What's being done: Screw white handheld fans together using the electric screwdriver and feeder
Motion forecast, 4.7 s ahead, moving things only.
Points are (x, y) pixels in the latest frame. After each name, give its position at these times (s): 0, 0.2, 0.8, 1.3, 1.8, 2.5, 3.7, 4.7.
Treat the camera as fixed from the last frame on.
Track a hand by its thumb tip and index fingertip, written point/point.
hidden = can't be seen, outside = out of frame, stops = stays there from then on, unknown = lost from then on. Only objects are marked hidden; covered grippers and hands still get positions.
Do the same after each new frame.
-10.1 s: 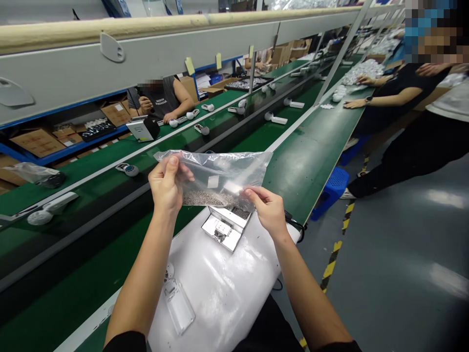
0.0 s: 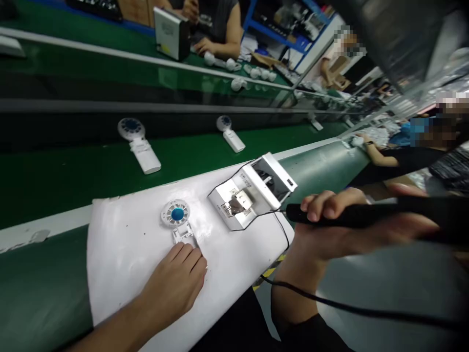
black electric screwdriver: (385, 215) (409, 179) (311, 184) (304, 186) (301, 187) stops
white handheld fan with teal center: (182, 233) (187, 233) (188, 235) (186, 235) (185, 233) (190, 236) (196, 234) (196, 234)
left hand: (203, 266)/(200, 273) (203, 265)/(203, 270) (203, 264)/(203, 271) (203, 264)/(204, 269) (203, 266)/(202, 269) (205, 270)/(205, 275) (203, 266)/(210, 268) (206, 269)/(211, 274)
right hand: (428, 214)/(353, 196) (353, 168)/(365, 169) (297, 181)/(299, 174) (297, 182)/(293, 177) (293, 179)/(291, 179) stops

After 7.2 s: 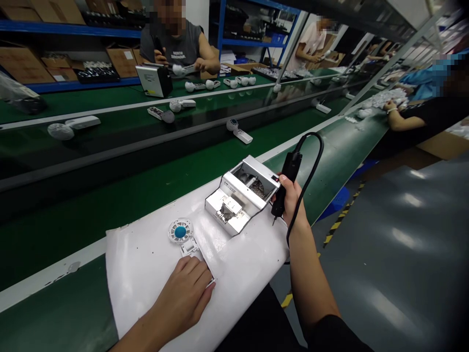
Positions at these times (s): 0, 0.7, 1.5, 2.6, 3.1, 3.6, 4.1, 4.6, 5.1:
black electric screwdriver: (287, 182) (286, 181) (287, 182) (280, 186) (284, 190) (286, 196) stops
white handheld fan with teal center: (189, 248) (189, 248) (189, 248) (177, 240) (189, 226) stops
left hand: (209, 282)/(213, 286) (208, 282)/(212, 287) (208, 282)/(212, 286) (190, 278)/(189, 281) (210, 231)/(200, 205) (201, 194)/(206, 196) (197, 179)/(216, 183) (202, 163)/(215, 176) unknown
right hand: (279, 174)/(276, 177) (280, 174)/(277, 177) (280, 174)/(277, 176) (277, 188)/(284, 175) (288, 182)/(292, 170) (275, 180)/(264, 170) (286, 179)/(265, 172) (274, 181)/(254, 178) (274, 178)/(258, 181)

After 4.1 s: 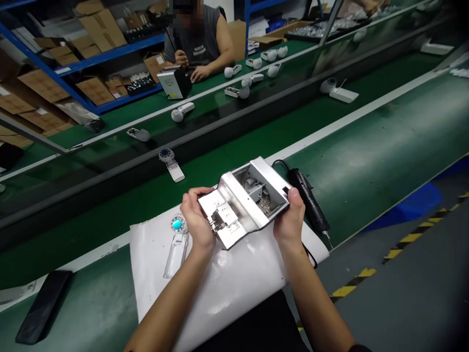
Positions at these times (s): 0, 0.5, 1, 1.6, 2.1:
silver screw feeder box: (244, 202) (233, 204) (239, 203) (245, 196) (252, 195)
left hand: (185, 191)/(209, 192) (185, 177)/(207, 186) unknown
right hand: (292, 188)/(273, 176) (279, 189)/(262, 182) (281, 185)/(265, 186) (289, 179)/(270, 180) (297, 178)/(280, 181)

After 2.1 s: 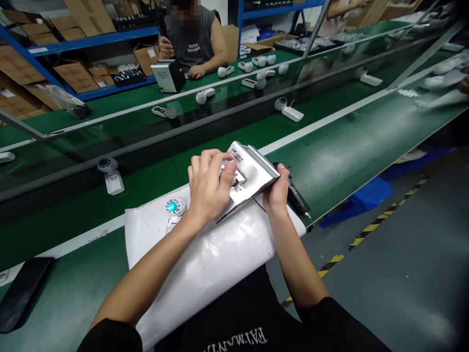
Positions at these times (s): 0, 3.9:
silver screw feeder box: (244, 177) (242, 190)
left hand: (233, 163)/(234, 160) (198, 262)/(206, 260)
right hand: (282, 164)/(267, 168) (249, 214)/(239, 198)

